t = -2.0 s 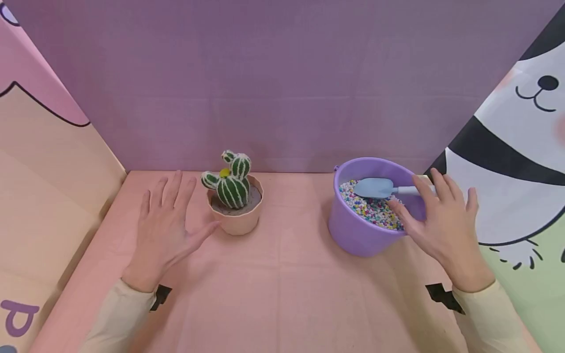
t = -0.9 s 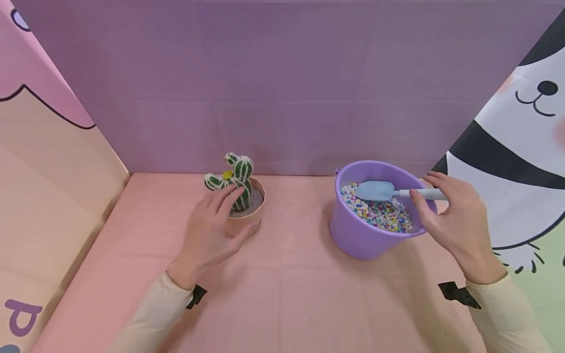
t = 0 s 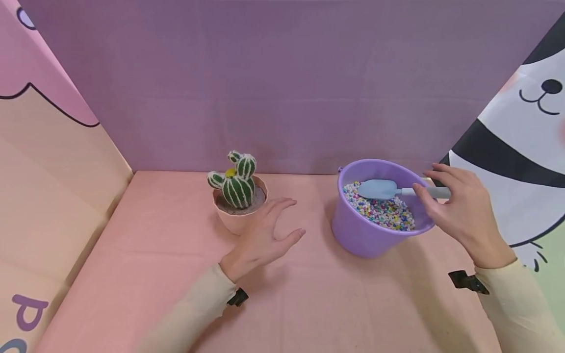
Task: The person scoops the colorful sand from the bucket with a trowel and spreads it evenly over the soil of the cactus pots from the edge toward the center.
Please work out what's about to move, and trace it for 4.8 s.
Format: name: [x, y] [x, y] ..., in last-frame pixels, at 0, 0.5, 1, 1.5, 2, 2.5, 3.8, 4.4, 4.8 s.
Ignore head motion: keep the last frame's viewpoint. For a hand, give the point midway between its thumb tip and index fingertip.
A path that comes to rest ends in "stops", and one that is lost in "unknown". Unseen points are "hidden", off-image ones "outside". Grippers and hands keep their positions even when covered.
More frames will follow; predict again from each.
light blue trowel: [393, 190] [393, 190] [393, 190] [393, 190] [390, 193] [395, 192] [396, 205] stops
left hand: [309, 214] [323, 211] [340, 205] [355, 198] [359, 199] [362, 203] stops
right hand: [425, 181] [420, 186] [420, 187] [415, 192] [408, 195] [412, 196] [415, 208] [417, 206] [424, 204]

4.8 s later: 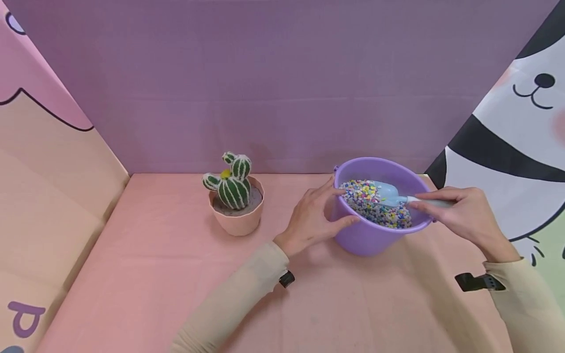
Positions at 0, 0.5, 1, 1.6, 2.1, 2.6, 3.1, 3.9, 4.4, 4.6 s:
light blue trowel: [395, 199] [396, 199] [397, 200] [395, 199] [391, 198] [380, 193] [366, 187] [352, 185] [341, 185] [340, 184]
left hand: [359, 204] [360, 203] [359, 203] [356, 201] [345, 201] [330, 197] [313, 196] [286, 193] [268, 195] [264, 195]
right hand: [421, 201] [423, 202] [424, 201] [422, 200] [417, 198] [405, 193] [391, 190] [374, 189] [361, 188] [360, 187]

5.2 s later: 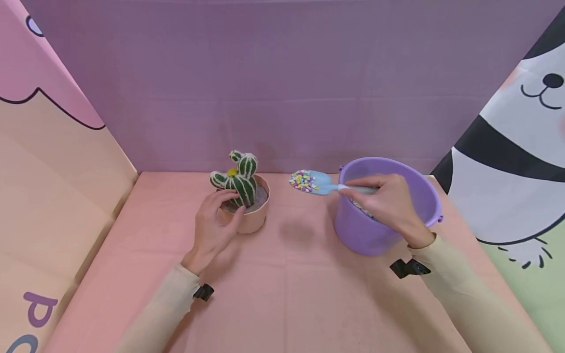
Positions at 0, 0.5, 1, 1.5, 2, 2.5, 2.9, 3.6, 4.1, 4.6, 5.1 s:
light blue trowel: [329, 186] [318, 188] [308, 189] [301, 189] [294, 191] [289, 192] [288, 189] [291, 186] stops
left hand: [253, 200] [247, 200] [240, 200] [240, 199] [241, 202] [242, 203] [241, 205] [243, 207] [244, 209] [248, 214] [244, 210]
right hand: [351, 189] [342, 189] [330, 189] [323, 190] [314, 190] [307, 189] [306, 189] [309, 187] [310, 184] stops

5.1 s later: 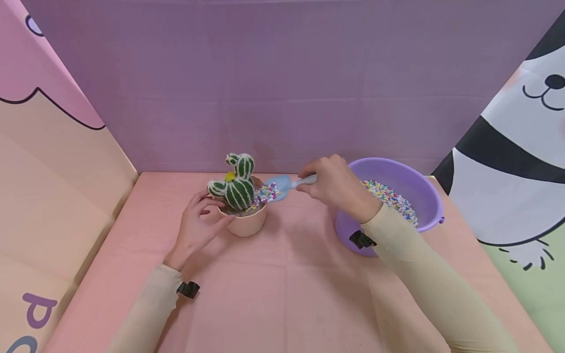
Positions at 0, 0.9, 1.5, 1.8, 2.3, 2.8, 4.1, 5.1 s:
light blue trowel: [288, 184] [288, 186] [287, 187] [288, 188] [288, 184] [291, 185] [304, 191] [337, 183]
left hand: [241, 211] [242, 214] [239, 215] [242, 217] [240, 216] [240, 216] [227, 197] [269, 209]
right hand: [308, 184] [309, 186] [308, 188] [308, 188] [310, 185] [313, 186] [326, 194] [358, 189]

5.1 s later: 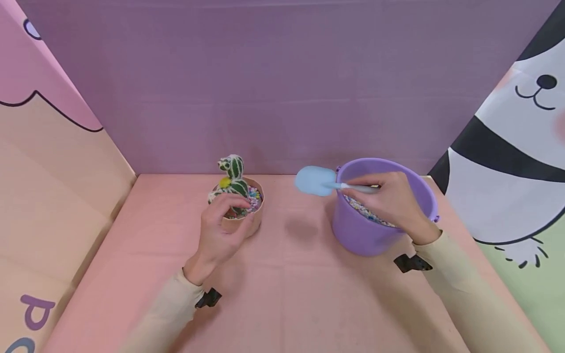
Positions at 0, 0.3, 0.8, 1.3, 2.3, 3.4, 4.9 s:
light blue trowel: [332, 183] [342, 185] [360, 186] [382, 187] [405, 189] [387, 200] [398, 200]
left hand: [264, 209] [280, 213] [301, 216] [318, 219] [355, 204] stops
right hand: [353, 189] [363, 190] [380, 190] [400, 192] [422, 193] [402, 202] [422, 203]

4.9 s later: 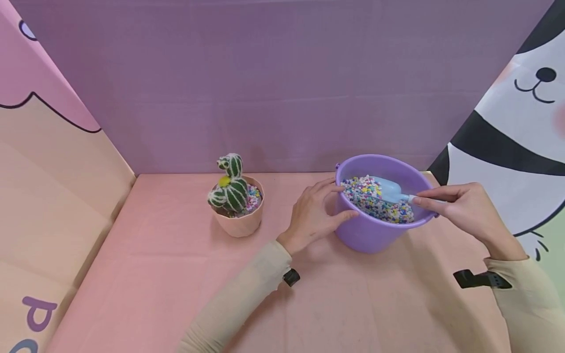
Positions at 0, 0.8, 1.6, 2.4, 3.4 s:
light blue trowel: [398, 196] [395, 196] [388, 195] [376, 192] [357, 192]
left hand: [358, 200] [352, 196] [331, 191] [314, 192] [272, 184]
right hand: [422, 198] [420, 198] [413, 197] [400, 193] [382, 194]

